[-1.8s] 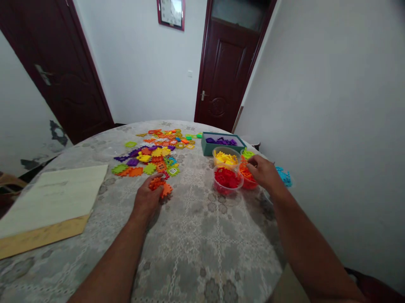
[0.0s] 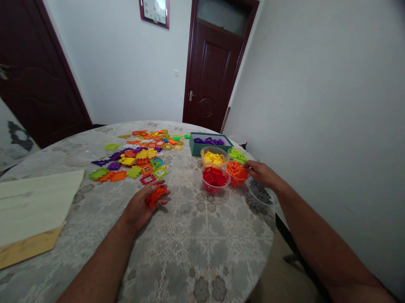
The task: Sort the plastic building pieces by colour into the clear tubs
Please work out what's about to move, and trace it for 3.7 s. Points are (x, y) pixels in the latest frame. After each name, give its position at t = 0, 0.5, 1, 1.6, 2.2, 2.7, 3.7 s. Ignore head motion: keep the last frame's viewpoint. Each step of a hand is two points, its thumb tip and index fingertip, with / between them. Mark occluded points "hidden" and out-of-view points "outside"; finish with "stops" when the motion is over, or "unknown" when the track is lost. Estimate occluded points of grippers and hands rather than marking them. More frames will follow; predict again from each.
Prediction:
bunch of orange building pieces: (156, 195) (156, 195) (157, 196) (159, 200) (158, 197) (162, 198) (163, 212)
left hand: (159, 188)/(163, 182) (157, 189)/(163, 182) (156, 186)/(164, 183) (157, 187)/(168, 185) (160, 189)/(168, 186) (165, 189)/(169, 186) (167, 196)/(178, 196)
right hand: (248, 170)/(243, 169) (246, 172)/(241, 167) (247, 174)/(243, 173) (216, 186)/(212, 185) (162, 205)/(162, 197) (247, 166)/(243, 165) (172, 206)/(162, 201)

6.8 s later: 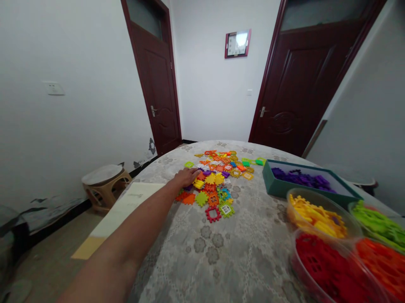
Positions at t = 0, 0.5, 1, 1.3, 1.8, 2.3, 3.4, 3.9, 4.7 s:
orange square tile: hidden hidden hidden hidden hidden hidden hidden (226, 277) (245, 272)
yellow ridged block: (199, 184) (204, 190) (211, 206) (217, 219) (231, 252) (234, 250) (227, 241) (212, 226) (226, 225)
bunch of purple tiles: hidden hidden hidden hidden (219, 241) (225, 241) hidden (199, 229) (215, 236)
red square frame piece: (213, 214) (213, 214) (236, 252) (279, 297) stops
left hand: (200, 172)/(198, 171) (203, 182)/(200, 179) (219, 214)/(212, 207) (232, 237)/(221, 222) (223, 290)/(211, 235) (237, 264)/(230, 235) (228, 245)/(223, 233) (213, 233)/(209, 225) (230, 234)/(222, 226)

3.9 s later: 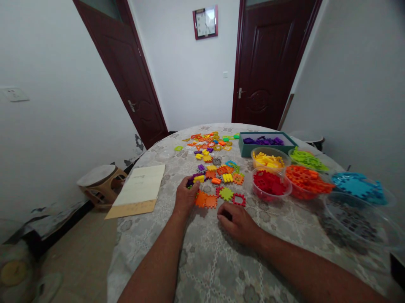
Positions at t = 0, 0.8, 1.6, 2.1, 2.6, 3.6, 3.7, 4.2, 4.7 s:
orange square tile: (211, 201) (221, 195) (270, 161) (308, 163) hidden hidden hidden hidden hidden
yellow ridged block: (199, 178) (208, 176) (214, 178) (219, 179) (220, 180) (224, 184) (227, 186) (237, 189) (277, 148)
bunch of purple tiles: (191, 182) (202, 183) (213, 195) (215, 196) (217, 197) (218, 201) (221, 201) (223, 197) (223, 194)
lime green tile: hidden hidden (209, 197) (211, 199) (212, 199) (214, 202) stops
left hand: (200, 182)/(198, 179) (210, 179)/(206, 178) (214, 181)/(214, 181) (220, 183)/(219, 182) (221, 184)/(220, 183) (225, 186)/(226, 184) (228, 189)/(229, 187) stops
right hand: (221, 219)/(220, 220) (226, 203)/(229, 205) (273, 162)/(273, 166) (319, 166)/(315, 160) (314, 168)/(310, 163) (278, 172)/(270, 164) (250, 188)/(244, 176) (237, 194)/(235, 185) (276, 154)/(271, 143)

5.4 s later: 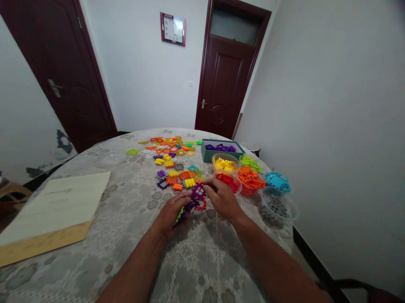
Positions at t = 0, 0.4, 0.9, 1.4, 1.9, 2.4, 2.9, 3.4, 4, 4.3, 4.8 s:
bunch of purple tiles: (192, 202) (187, 201) (183, 201) (187, 201) (174, 207) (175, 211) (173, 208) (173, 208) (178, 212) (197, 199) hidden
lime green tile: (178, 212) (178, 213) (177, 210) (180, 214) (167, 207) (170, 209) (168, 206) (168, 206) (175, 202) (177, 203) (185, 200)
right hand: (205, 187)/(201, 186) (209, 190)/(205, 189) (222, 150)/(219, 146) (197, 190)/(194, 191) (217, 145)/(217, 139) (182, 204)/(174, 204) (208, 165)/(207, 163) (182, 200)/(175, 195) (185, 206)/(179, 204) (199, 188)/(198, 188) (196, 180)/(193, 178)

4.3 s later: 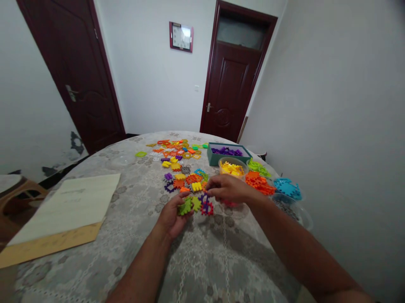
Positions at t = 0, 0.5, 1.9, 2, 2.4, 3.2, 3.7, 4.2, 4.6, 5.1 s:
lime green tile: (185, 206) (193, 204) (254, 163) (254, 163) hidden hidden hidden hidden hidden hidden
purple ridged block: hidden hidden hidden hidden hidden hidden hidden (165, 167) (167, 183) (176, 190)
left hand: (188, 201)/(188, 193) (193, 197)/(189, 192) (177, 191)/(176, 190) (174, 191)/(173, 189) (190, 207)/(178, 191) (195, 214)/(180, 194) (195, 215)/(180, 194) (193, 213)/(175, 193) (190, 210)/(167, 190) (188, 208)/(170, 188)
right hand: (208, 192)/(207, 192) (205, 184)/(201, 182) (263, 160)/(260, 156) (262, 160)/(259, 155) (195, 179)/(190, 175) (166, 161)/(172, 157) (159, 162)/(167, 162) (164, 169)/(167, 166) (168, 187)/(169, 180) (176, 203)/(172, 200)

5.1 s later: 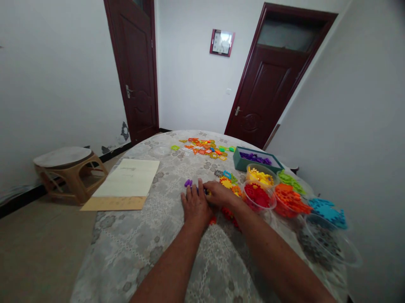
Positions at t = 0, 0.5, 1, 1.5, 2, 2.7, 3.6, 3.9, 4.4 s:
yellow ridged block: hidden (220, 193) (227, 199) (224, 197) (227, 193) (235, 194) hidden hidden (237, 196)
purple ridged block: (203, 184) (212, 194) (211, 195) (204, 187) (190, 175) (203, 181) (218, 193) (222, 195) (256, 149)
bunch of yellow and purple pieces: hidden (210, 201) (207, 200) (200, 192) (190, 187) (199, 191) (212, 199) (214, 202) (205, 193)
left hand: (213, 202)/(200, 181) (216, 205)/(209, 191) (209, 200)/(207, 194) (204, 193)/(205, 188) (196, 181)/(193, 176) (208, 186)/(206, 183) (222, 200)/(223, 197) (225, 204)/(227, 200) (206, 185)/(213, 186)
right hand: (204, 195)/(200, 191) (218, 184)/(218, 181) (227, 205)/(221, 187) (222, 199)/(221, 185) (225, 196)/(223, 186) (236, 198)/(229, 185) (228, 191)/(224, 187) (227, 197)/(222, 193) (258, 154)/(259, 150)

